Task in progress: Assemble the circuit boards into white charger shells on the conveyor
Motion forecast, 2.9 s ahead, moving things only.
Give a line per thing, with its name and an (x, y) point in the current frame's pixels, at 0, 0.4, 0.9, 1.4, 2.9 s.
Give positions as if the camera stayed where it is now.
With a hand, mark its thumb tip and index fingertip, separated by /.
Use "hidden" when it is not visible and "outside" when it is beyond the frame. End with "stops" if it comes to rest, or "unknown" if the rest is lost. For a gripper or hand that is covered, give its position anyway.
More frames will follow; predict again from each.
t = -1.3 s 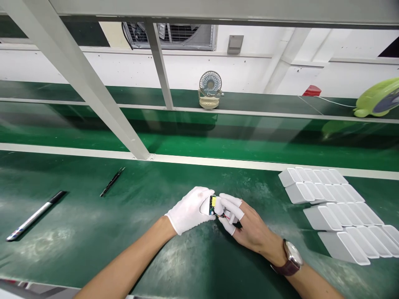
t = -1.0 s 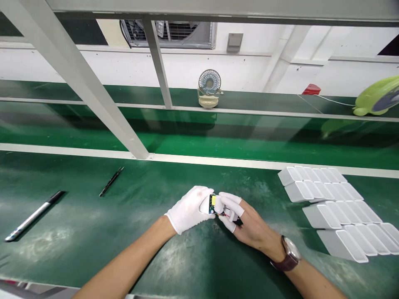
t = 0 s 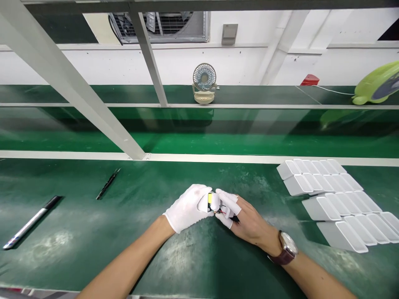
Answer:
white charger shell: (203, 203) (204, 203) (207, 203) (212, 198) (207, 195)
circuit board with white plug cap: (213, 202) (213, 201) (215, 201) (207, 201) (209, 182)
left hand: (215, 212)/(214, 198) (213, 211)/(212, 193) (219, 211)/(221, 198) (211, 207)/(214, 192) (189, 190)/(196, 174)
right hand: (223, 215)/(219, 195) (223, 215)/(221, 195) (220, 216)/(219, 195) (226, 222)/(225, 200) (218, 205)/(209, 198)

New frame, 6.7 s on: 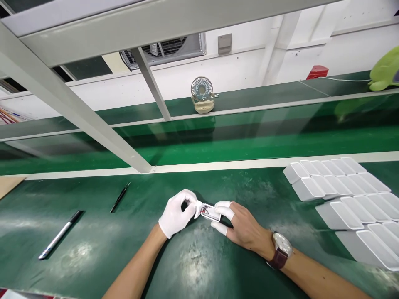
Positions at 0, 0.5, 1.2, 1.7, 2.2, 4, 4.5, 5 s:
white charger shell: (211, 213) (201, 213) (195, 224) (187, 218) (207, 215) hidden hidden hidden
circuit board with white plug cap: (199, 209) (205, 194) (197, 198) (191, 201) (201, 203) (195, 135) stops
white charger shell: (369, 249) (369, 249) (369, 249) (369, 249) (369, 249) (369, 249) (369, 249) (366, 227)
left hand: (195, 202)/(194, 206) (209, 220)/(200, 187) (212, 215)/(211, 197) (211, 221)/(210, 198) (209, 214)/(207, 204) (235, 164)/(231, 160) (365, 265)/(379, 272) (369, 255)/(369, 255)
right hand: (216, 224)/(213, 211) (223, 203)/(218, 196) (222, 200)/(214, 205) (221, 210)/(214, 202) (221, 215)/(212, 209) (214, 212)/(214, 205) (217, 210)/(216, 202) (213, 208)/(217, 202)

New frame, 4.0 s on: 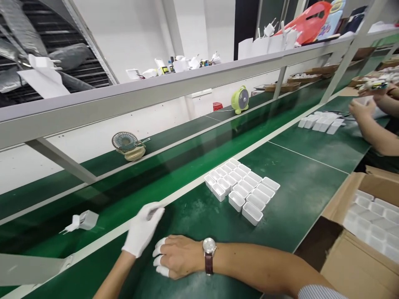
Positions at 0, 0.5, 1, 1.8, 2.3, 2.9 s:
white charger shell: (252, 213) (252, 213) (249, 209) (182, 206) (145, 243) (137, 247)
left hand: (162, 209)/(162, 206) (255, 239)/(262, 238) (254, 229)/(255, 229) (182, 217)/(180, 214) (137, 256)/(138, 250) (142, 256)/(140, 247)
right hand: (158, 275)/(160, 265) (165, 270)/(162, 259) (162, 268)/(165, 258) (161, 266)/(164, 263) (162, 277)/(159, 277) (165, 277)/(155, 280)

